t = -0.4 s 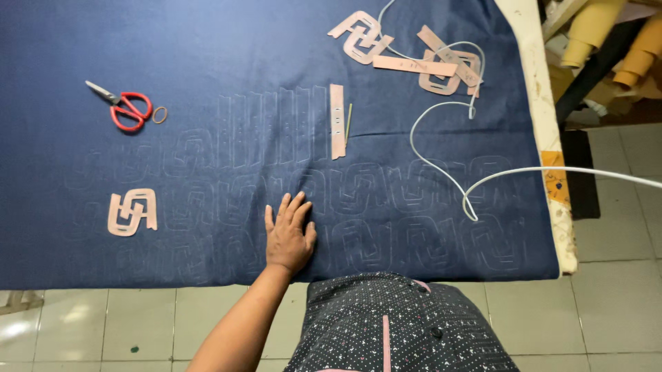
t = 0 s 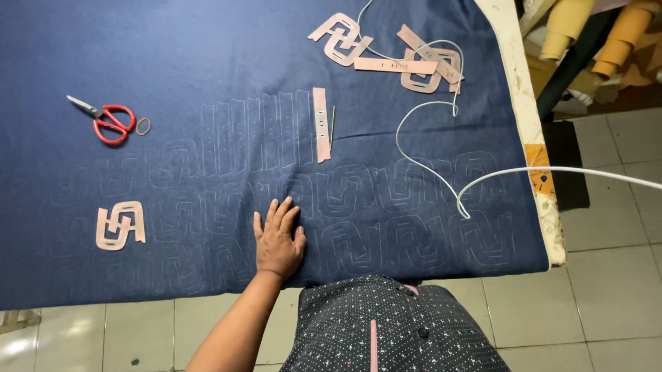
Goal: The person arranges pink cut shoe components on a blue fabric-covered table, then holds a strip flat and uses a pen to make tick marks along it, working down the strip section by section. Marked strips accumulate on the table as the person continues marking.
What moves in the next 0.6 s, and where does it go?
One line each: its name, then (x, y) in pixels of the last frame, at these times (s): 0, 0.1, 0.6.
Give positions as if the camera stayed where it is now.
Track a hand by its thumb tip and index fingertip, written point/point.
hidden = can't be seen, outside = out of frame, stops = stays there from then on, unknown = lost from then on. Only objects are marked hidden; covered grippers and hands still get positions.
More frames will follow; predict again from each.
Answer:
left hand: (300, 229)/(296, 207) (299, 230)/(295, 208) (332, 231)/(327, 212)
right hand: (496, 343)/(501, 329) (499, 348)/(504, 334) (562, 316)/(566, 290)

